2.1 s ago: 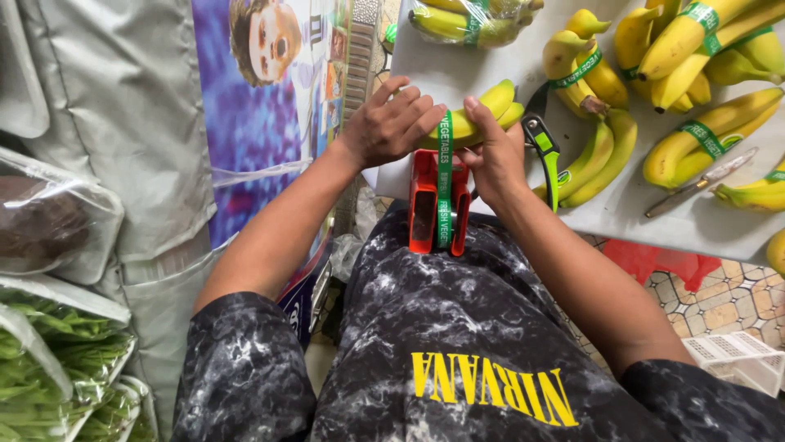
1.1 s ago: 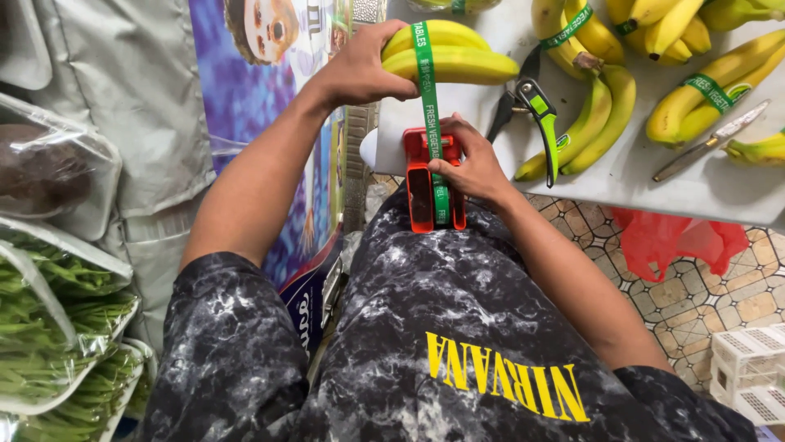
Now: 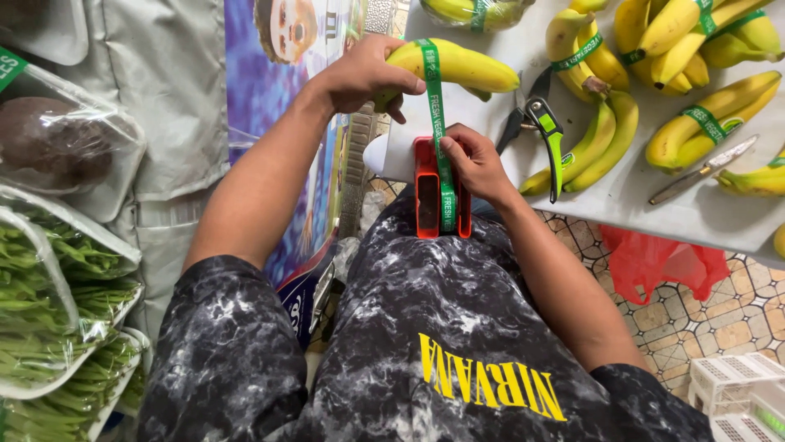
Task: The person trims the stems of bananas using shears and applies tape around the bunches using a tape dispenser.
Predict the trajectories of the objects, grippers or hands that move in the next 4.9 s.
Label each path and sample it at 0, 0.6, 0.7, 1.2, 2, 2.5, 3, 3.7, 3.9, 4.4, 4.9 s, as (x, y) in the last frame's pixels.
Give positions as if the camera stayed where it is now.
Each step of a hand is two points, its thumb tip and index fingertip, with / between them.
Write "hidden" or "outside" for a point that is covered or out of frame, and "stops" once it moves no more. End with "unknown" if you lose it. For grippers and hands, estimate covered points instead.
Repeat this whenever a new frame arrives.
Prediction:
yellow banana bunch with green tape: (446, 68) (449, 98) (449, 96) (453, 102) (467, 101) (474, 112) (479, 113) (468, 93) (454, 91) (455, 91) (456, 85)
left hand: (425, 92)/(424, 80) (431, 97)/(431, 110) (431, 99)/(433, 108) (441, 97)/(449, 112) (434, 59)/(451, 102) (468, 143)/(452, 79) (426, 130)/(440, 73) (439, 142)/(441, 139) (453, 141)/(455, 147) (452, 135)/(452, 141) (451, 129)/(450, 131)
right hand: (443, 138)/(441, 149) (449, 145)/(475, 73) (469, 121)/(463, 66) (479, 118)/(475, 74) (486, 144)/(510, 96) (489, 156)/(503, 126) (499, 157)/(508, 119) (492, 128)/(489, 96) (479, 125)/(474, 95) (479, 123)/(475, 91) (478, 116)/(474, 84)

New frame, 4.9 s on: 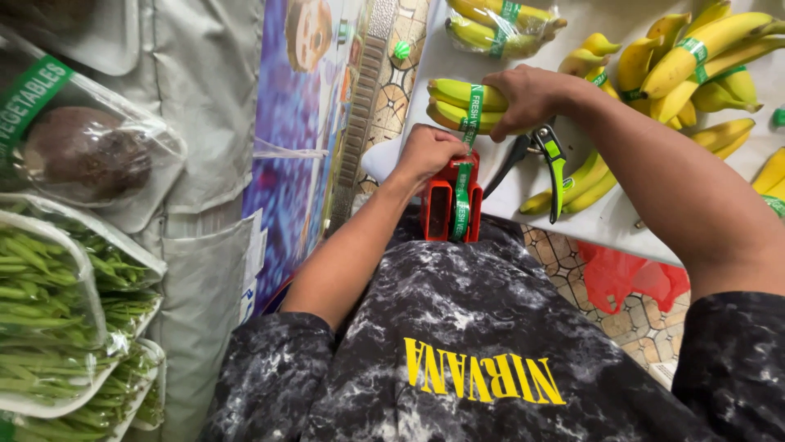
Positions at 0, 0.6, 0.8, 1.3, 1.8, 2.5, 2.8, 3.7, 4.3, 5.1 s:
yellow banana bunch with green tape: (476, 108) (550, 98) (563, 107) (575, 124) (570, 134) (660, 263) (754, 231) outside outside outside
red tape dispenser: (451, 199) (459, 178) stops
left hand: (469, 150)/(468, 152) (515, 152)/(509, 160) (530, 175)/(525, 179) (539, 210)/(533, 214) (532, 220)/(524, 221) (691, 339)/(781, 165) outside outside outside outside
right hand: (496, 140)/(492, 109) (563, 155)/(562, 120) (565, 179)/(585, 137) (568, 197)/(585, 157) (576, 215)/(582, 177) (708, 365)/(625, 303) outside/(743, 260) outside outside outside

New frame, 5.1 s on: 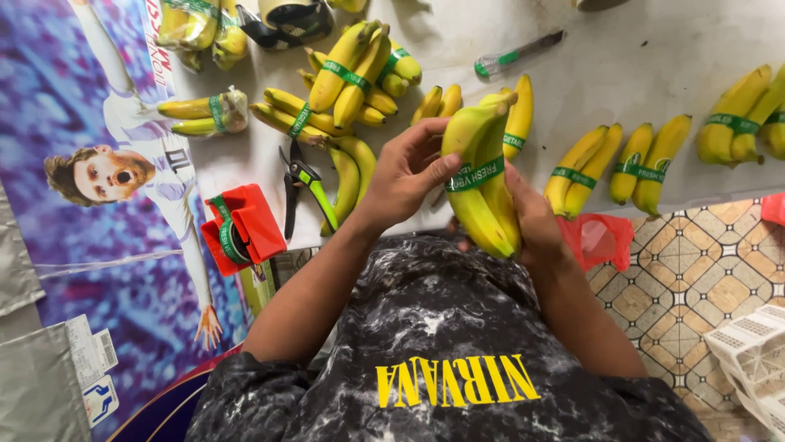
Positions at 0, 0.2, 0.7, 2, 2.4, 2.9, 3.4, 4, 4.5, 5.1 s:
yellow banana bunch with green tape: (482, 176) (467, 189) (464, 156) (546, 144) stops
black and green shears: (302, 182) (302, 182) (302, 182) (302, 182) (302, 182) (318, 184) (292, 234) (315, 218) (321, 212) (298, 214)
pair of yellow-green bananas with sticker: (351, 176) (351, 176) (351, 176) (351, 176) (351, 176) (350, 175) (359, 181) (352, 200) (366, 196) (342, 197)
left hand: (462, 163)/(467, 127) (479, 187)/(478, 109) (468, 171)/(432, 113) (398, 213)/(397, 194) (345, 189)/(310, 180) (336, 189)/(295, 175) (300, 247)/(305, 200) (323, 250)/(315, 191) (325, 248)/(319, 184) (299, 249)/(303, 184)
right hand: (510, 167)/(469, 160) (479, 181)/(461, 181) (529, 135)/(485, 128) (558, 113)/(588, 83) (440, 223)/(434, 204) (333, 197)/(373, 145) (357, 188)/(377, 146) (339, 205)/(367, 160) (354, 199)/(378, 152) (332, 198)/(349, 152)

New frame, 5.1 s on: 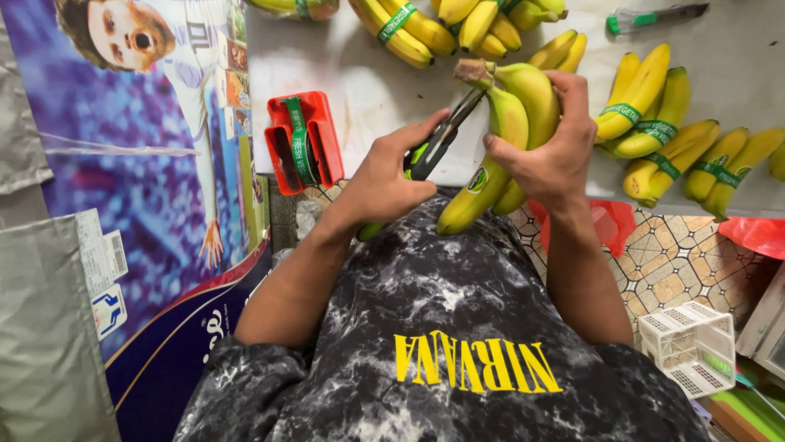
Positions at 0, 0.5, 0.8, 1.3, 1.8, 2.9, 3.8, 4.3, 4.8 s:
black and green shears: (437, 144) (438, 128) (443, 128) (449, 138) (445, 207) (446, 221) (436, 197) (422, 197) (419, 193)
pair of yellow-green bananas with sticker: (509, 135) (514, 115) (526, 115) (533, 125) (535, 198) (545, 214) (534, 193) (537, 188) (531, 187)
left hand: (426, 185)/(449, 107) (437, 171)/(428, 84) (437, 171)/(440, 81) (442, 171)/(449, 93) (426, 227)/(466, 162) (435, 241)/(481, 168) (436, 227)/(485, 159) (434, 237)/(457, 187) (418, 240)/(453, 188)
right hand: (487, 134)/(537, 80) (485, 126)/(554, 59) (495, 125)/(573, 61) (482, 126)/(586, 60) (494, 222)/(496, 179) (492, 244)/(519, 209) (493, 228)/(506, 172) (498, 223)/(506, 191) (502, 216)/(497, 180)

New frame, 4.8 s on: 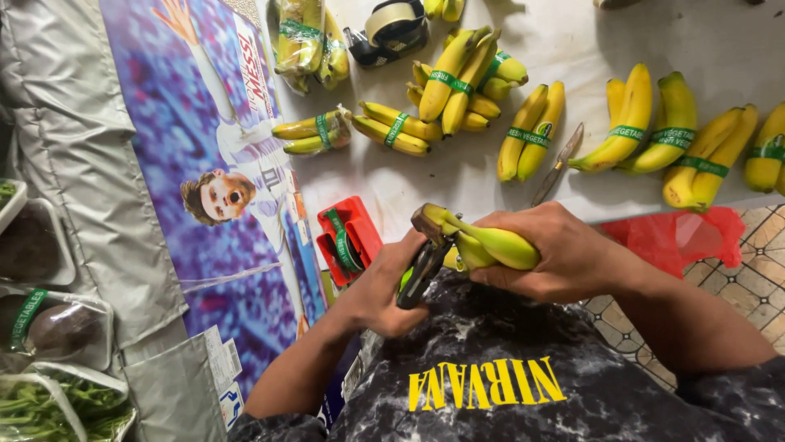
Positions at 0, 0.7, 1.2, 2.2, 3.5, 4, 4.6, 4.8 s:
black and green shears: (424, 266) (437, 268) (404, 239) (433, 206) (411, 205) stops
pair of yellow-green bananas with sticker: (491, 247) (483, 253) (493, 248) (586, 197) (603, 201) (590, 168) (551, 192) (569, 215)
left hand: (427, 307)/(444, 258) (433, 300)/(440, 263) (422, 277)/(430, 233) (485, 237)/(492, 190) (577, 238)/(572, 184) (572, 213)/(554, 155) (565, 249)/(535, 190) (572, 176)/(559, 172)
right hand: (478, 275)/(463, 247) (475, 281)/(457, 258) (484, 279)/(469, 255) (568, 215)/(569, 174) (663, 156)/(680, 89) (586, 195)/(616, 121) (542, 196)/(542, 134) (566, 192)/(567, 140)

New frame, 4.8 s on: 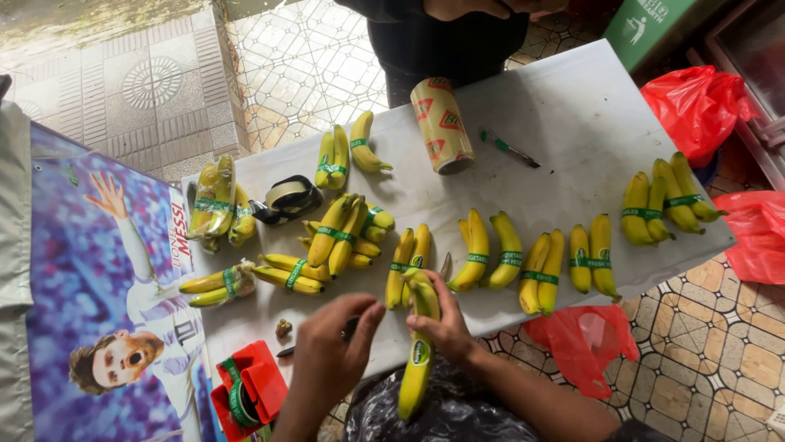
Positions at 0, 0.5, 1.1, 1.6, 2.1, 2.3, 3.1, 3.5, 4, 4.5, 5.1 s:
pair of yellow-green bananas with sticker: (420, 338) (463, 340) (447, 333) (438, 282) (348, 319) (315, 336) (236, 406) (233, 404) (222, 412) (228, 401) (228, 392)
left hand: (380, 310)/(379, 306) (462, 322)/(459, 305) (444, 321)/(430, 305) (450, 305)/(440, 300) (341, 311)/(339, 304) (309, 329)/(296, 323) (197, 366)/(203, 354) (197, 369)/(202, 356) (185, 375)/(185, 363) (197, 362)/(195, 350) (209, 360)/(199, 338)
right hand: (408, 319)/(410, 276) (453, 326)/(462, 275) (432, 328)/(437, 273) (426, 304)/(444, 245) (347, 344)/(347, 265) (329, 347)/(311, 280) (219, 391)/(217, 361) (234, 393)/(237, 353) (230, 392)/(226, 359) (243, 374)/(233, 370) (234, 369)/(229, 360)

